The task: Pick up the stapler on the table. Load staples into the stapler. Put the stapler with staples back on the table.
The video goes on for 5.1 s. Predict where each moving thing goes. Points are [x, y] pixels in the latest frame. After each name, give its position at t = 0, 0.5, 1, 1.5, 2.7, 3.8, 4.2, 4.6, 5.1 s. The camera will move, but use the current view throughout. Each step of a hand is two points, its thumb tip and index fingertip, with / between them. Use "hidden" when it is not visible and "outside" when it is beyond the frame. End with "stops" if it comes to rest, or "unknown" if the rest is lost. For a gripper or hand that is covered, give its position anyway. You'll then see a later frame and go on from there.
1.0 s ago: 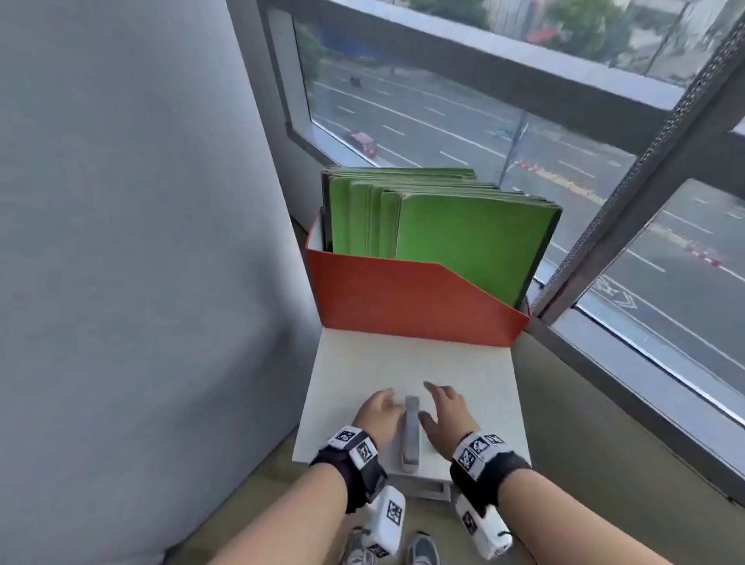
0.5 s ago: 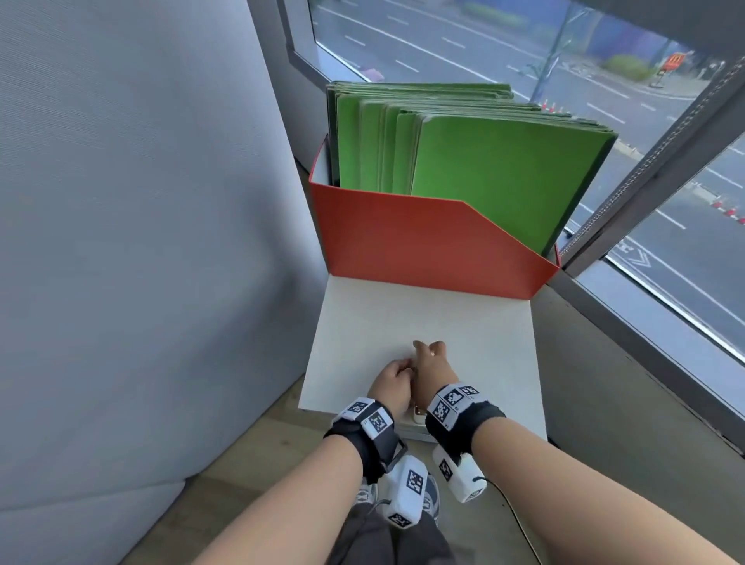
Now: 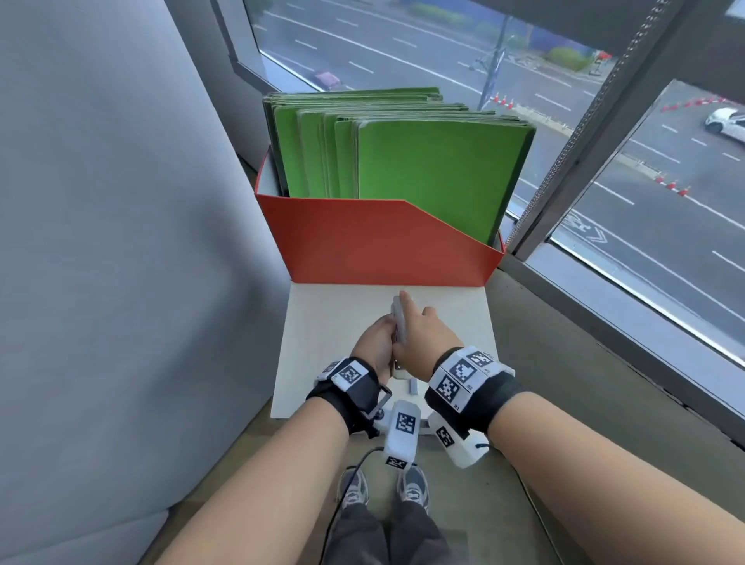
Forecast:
grey stapler: [398, 331] [391, 343] [392, 330] [377, 345] [384, 335] [380, 337] [385, 346] [383, 351] [377, 356]
strip of staples: [413, 386] [413, 386] [413, 386] [413, 386] [399, 326] hidden hidden hidden hidden
left hand: [398, 318]/[412, 328] [383, 320]/[402, 327] [382, 333]/[403, 336] [368, 334]/[389, 356] [382, 325]/[386, 324] [377, 325]/[383, 327] [379, 333]/[393, 339] [374, 338]/[392, 355] [389, 322]/[388, 331]
right hand: [401, 338]/[399, 294] [402, 341]/[403, 319] [408, 265]/[413, 266] [383, 271]/[394, 282] [396, 331]/[403, 319] [383, 366]/[379, 360] [404, 300]/[405, 291] [395, 278]/[388, 277] [379, 381]/[379, 372]

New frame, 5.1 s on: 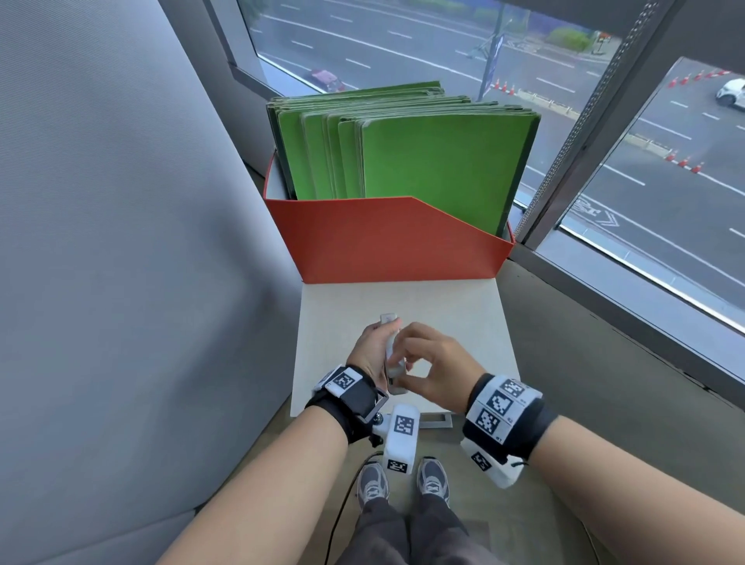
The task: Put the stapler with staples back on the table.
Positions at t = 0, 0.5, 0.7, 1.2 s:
grey stapler: [391, 352] [395, 354] [396, 359] [400, 307]
left hand: [401, 318]/[401, 327] [400, 327]/[393, 324] [401, 332]/[393, 329] [401, 295]/[405, 287]
right hand: [394, 377]/[394, 367] [399, 371]/[404, 365] [399, 375]/[402, 364] [403, 321]/[401, 304]

